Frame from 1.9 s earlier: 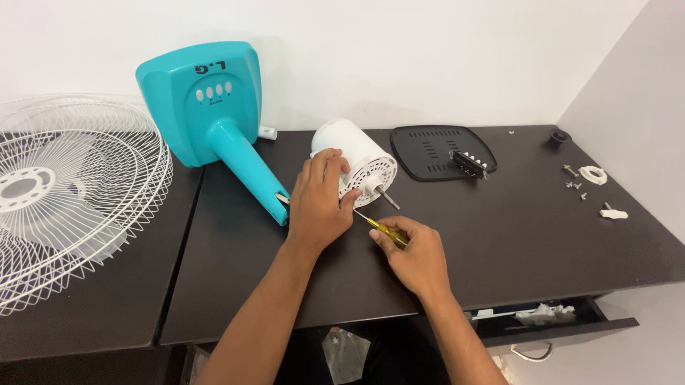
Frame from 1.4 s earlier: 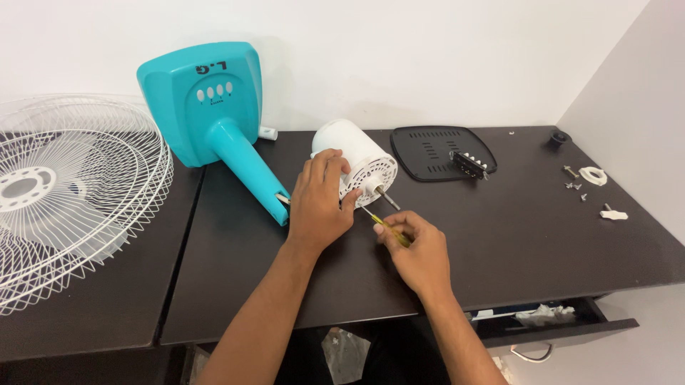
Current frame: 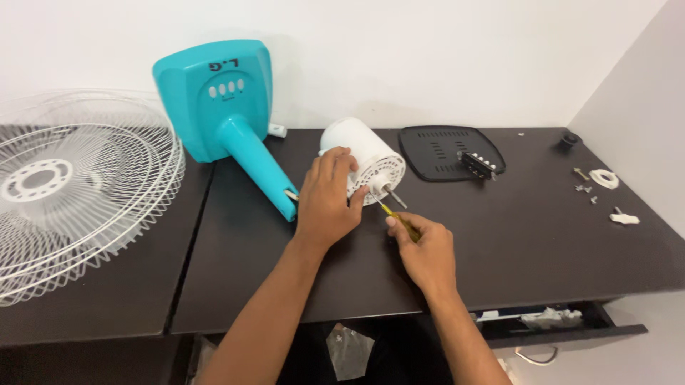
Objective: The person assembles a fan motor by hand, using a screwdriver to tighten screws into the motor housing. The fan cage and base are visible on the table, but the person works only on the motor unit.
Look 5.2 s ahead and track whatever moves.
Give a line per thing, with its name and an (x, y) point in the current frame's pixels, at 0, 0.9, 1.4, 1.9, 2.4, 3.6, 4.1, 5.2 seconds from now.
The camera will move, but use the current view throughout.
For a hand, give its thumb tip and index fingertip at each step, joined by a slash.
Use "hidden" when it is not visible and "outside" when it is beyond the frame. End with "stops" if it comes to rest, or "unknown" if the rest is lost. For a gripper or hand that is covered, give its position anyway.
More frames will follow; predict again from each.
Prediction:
right hand: (393, 220)/(396, 214) (393, 222)/(404, 210) (388, 220)/(395, 217) (376, 228)/(394, 221) (382, 215)/(384, 235) (385, 213)/(389, 222) (387, 219)/(392, 221) (380, 220)/(388, 218)

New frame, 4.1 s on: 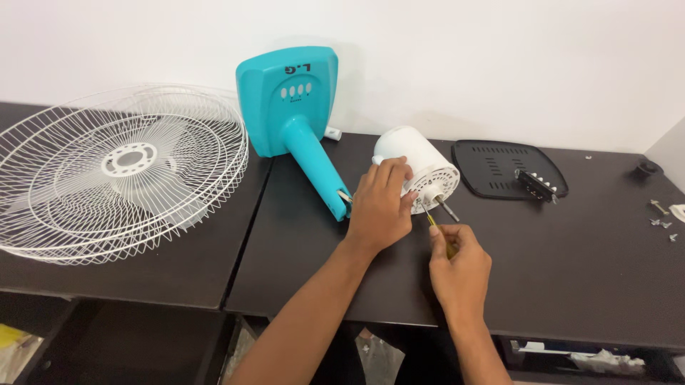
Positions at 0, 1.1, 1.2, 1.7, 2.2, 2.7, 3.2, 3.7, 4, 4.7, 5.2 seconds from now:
right hand: (436, 229)/(440, 232) (428, 229)/(436, 229) (423, 233)/(436, 225) (430, 229)/(436, 231) (431, 229)/(431, 233) (433, 227)/(431, 235) (425, 233)/(429, 237) (432, 242)/(442, 233) (438, 236)/(443, 233) (432, 233)/(445, 230) (438, 242)/(449, 236)

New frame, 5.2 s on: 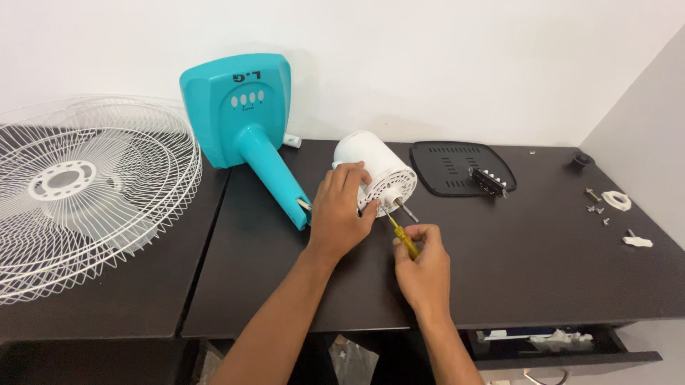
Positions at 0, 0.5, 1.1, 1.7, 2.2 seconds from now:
right hand: (399, 240)/(409, 234) (405, 230)/(401, 236) (397, 234)/(409, 237) (397, 231)/(400, 242) (397, 227)/(400, 246)

